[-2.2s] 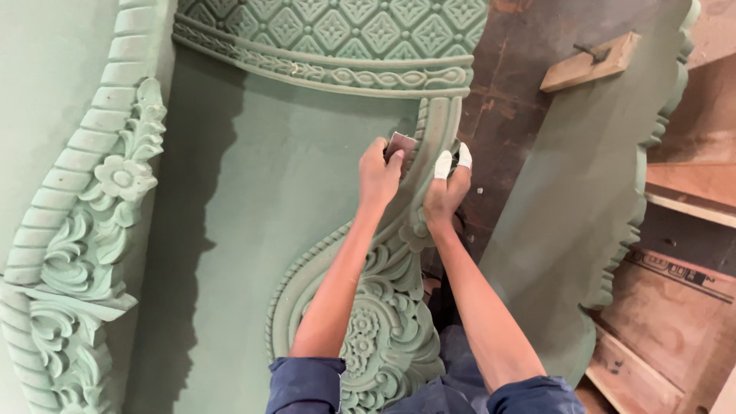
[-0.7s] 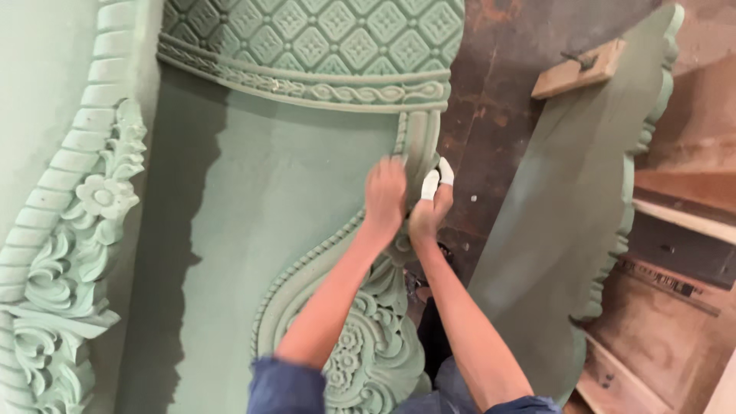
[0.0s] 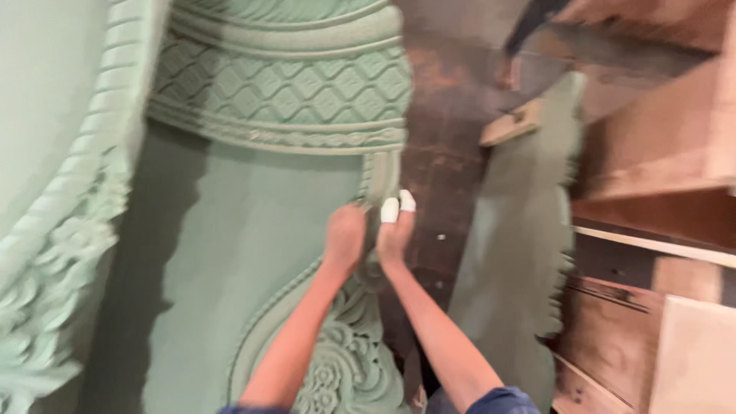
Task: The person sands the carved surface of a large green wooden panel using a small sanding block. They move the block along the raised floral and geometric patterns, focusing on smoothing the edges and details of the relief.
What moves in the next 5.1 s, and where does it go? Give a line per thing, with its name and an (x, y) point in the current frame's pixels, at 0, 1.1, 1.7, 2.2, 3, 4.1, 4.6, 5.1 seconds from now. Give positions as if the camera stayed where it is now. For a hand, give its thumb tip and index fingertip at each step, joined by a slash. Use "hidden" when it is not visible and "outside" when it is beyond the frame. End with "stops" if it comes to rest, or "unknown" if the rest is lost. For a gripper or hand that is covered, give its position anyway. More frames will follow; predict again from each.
small reddish-brown sanding block: (363, 207) (315, 271) (294, 286) (254, 347) (248, 380) (254, 406) outside outside
left hand: (360, 240)/(358, 235) (317, 285)/(318, 268) (286, 318)/(289, 310) (259, 347)/(259, 341) (254, 388)/(253, 382) outside outside outside
right hand: (397, 207)/(405, 195) (375, 256)/(415, 246) (373, 260)/(412, 248) (367, 260)/(393, 239) (357, 259)/(389, 238) outside/(272, 399) outside outside

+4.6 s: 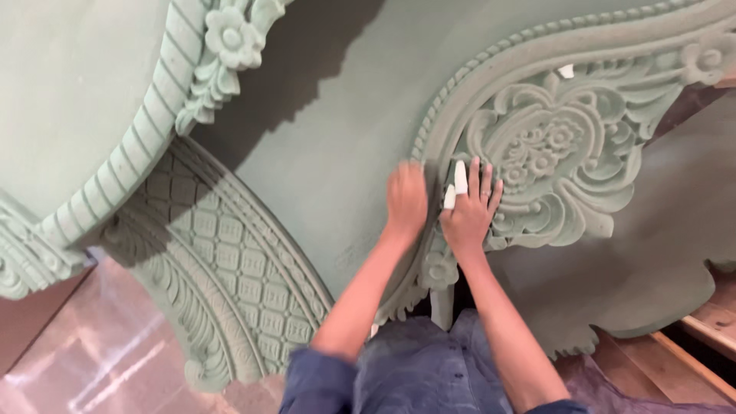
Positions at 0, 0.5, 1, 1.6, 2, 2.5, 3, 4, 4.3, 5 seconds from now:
small reddish-brown sanding block: (418, 180) (396, 243) (390, 265) (395, 236) (390, 268) (390, 273) (380, 284) (412, 209) (410, 183) (464, 46)
left hand: (413, 190)/(415, 177) (401, 238)/(401, 225) (395, 257)/(398, 245) (387, 255)/(389, 249) (378, 289)/(380, 280) (376, 296)/(378, 288) (390, 284)/(385, 283) (415, 210)/(407, 213) (416, 181)/(403, 181) (474, 58)/(461, 48)
right hand: (449, 195)/(457, 166) (444, 209)/(453, 172) (444, 221)/(454, 188) (426, 243)/(443, 212) (429, 247)/(445, 224) (433, 245)/(449, 223) (437, 246)/(453, 222) (434, 250)/(450, 227) (433, 252)/(449, 230) (547, 146)/(571, 125)

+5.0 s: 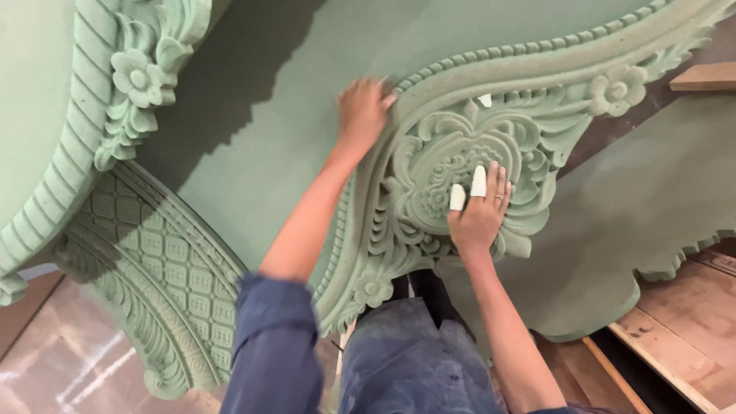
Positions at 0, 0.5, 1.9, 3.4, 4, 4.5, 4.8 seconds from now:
small reddish-brown sanding block: (388, 89) (472, 30) outside (529, 77) outside outside outside
left hand: (399, 99)/(386, 90) (477, 55)/(463, 43) outside (499, 87)/(500, 96) (540, 43)/(520, 19) (547, 36)/(525, 15) (542, 41)/(523, 19)
right hand: (466, 185)/(487, 166) (467, 187)/(492, 165) (595, 65)/(641, 51) (530, 123)/(538, 85) (651, 15)/outside (608, 46)/outside (630, 30)/outside

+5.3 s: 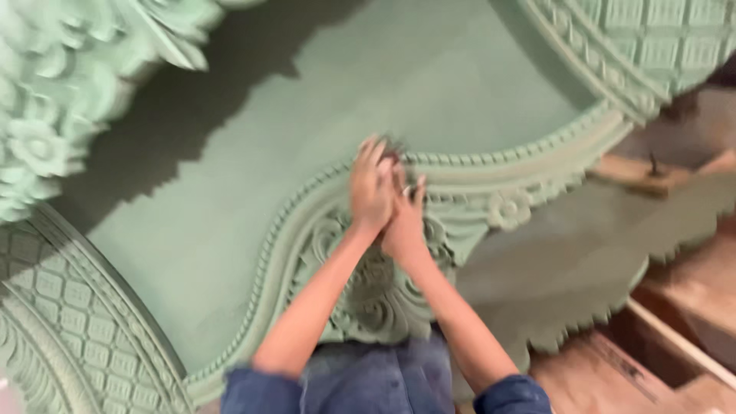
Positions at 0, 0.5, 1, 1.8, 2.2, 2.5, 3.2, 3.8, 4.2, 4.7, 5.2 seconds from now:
small reddish-brown sanding block: (391, 154) (324, 181) (274, 205) (204, 362) (195, 346) (219, 349) (225, 358) (210, 355) (207, 337) (211, 322) (222, 341)
left hand: (384, 165)/(379, 143) (283, 274)/(266, 255) (246, 314)/(228, 296) (200, 394)/(194, 376) (190, 400)/(191, 384) (217, 351)/(207, 357) (222, 359)/(224, 345) (170, 363)/(176, 355) stops
right hand: (389, 215)/(393, 170) (317, 221)/(324, 184) (277, 249)/(274, 215) (247, 385)/(221, 365) (233, 379)/(212, 351) (246, 376)/(233, 362) (216, 365)/(225, 347) (202, 358)/(210, 349) (202, 339)/(207, 334) (210, 334)/(213, 327) (218, 346)/(219, 339)

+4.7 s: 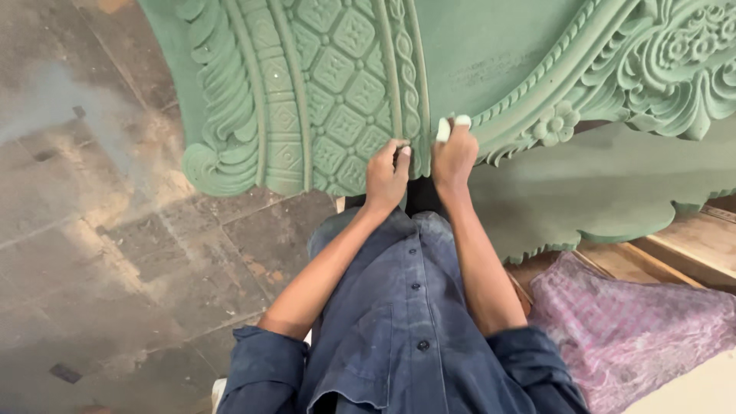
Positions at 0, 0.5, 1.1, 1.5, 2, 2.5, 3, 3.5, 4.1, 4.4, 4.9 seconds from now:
small reddish-brown sanding block: (452, 122) (457, 149) (458, 108) (468, 152) (465, 124) (468, 145) (465, 166) (470, 133) (476, 138) (456, 129) (466, 114)
left hand: (406, 155)/(406, 151) (407, 153)/(407, 149) (409, 159)/(408, 155) (412, 157)/(411, 153) (415, 162)/(413, 159) (418, 160)/(416, 157) (421, 162)/(419, 158) (417, 159)/(413, 155) (432, 172)/(437, 137) (433, 176)/(440, 139) (435, 181)/(448, 136)
right hand: (440, 137)/(448, 129) (447, 154)/(452, 146) (449, 134)/(455, 124) (457, 156)/(461, 147) (457, 145)/(461, 142) (466, 149)/(470, 146) (465, 162)/(469, 159) (464, 137)/(468, 138) (470, 137)/(474, 137) (453, 131)/(459, 129) (462, 129)/(466, 130)

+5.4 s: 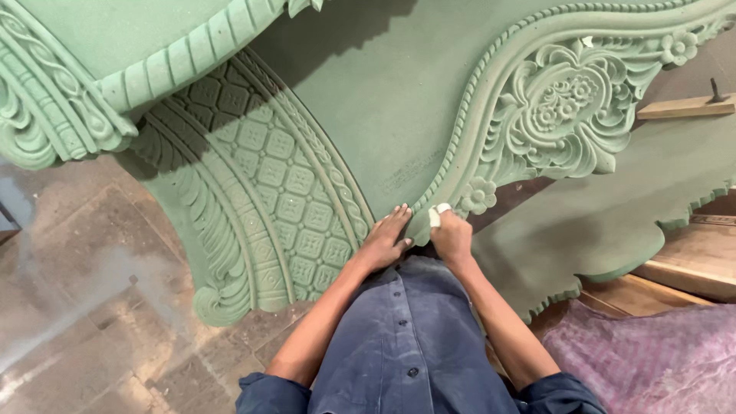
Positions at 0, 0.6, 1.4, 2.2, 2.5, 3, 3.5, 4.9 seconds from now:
small reddish-brown sanding block: (437, 212) (431, 195) (422, 171) (429, 184) (429, 189) hidden hidden (429, 170)
left hand: (409, 243)/(408, 210) (417, 243)/(411, 209) (418, 242)/(409, 208) (416, 243)/(411, 209) (453, 218)/(441, 165) (557, 266)/(560, 198) (584, 205)/(569, 145) (433, 171)/(427, 171)
right hand: (430, 211)/(434, 208) (430, 204)/(433, 200) (426, 193)/(430, 190) (428, 190)/(434, 189) (425, 199)/(431, 194) (419, 204)/(423, 198) (427, 210)/(430, 203) (449, 169)/(437, 166)

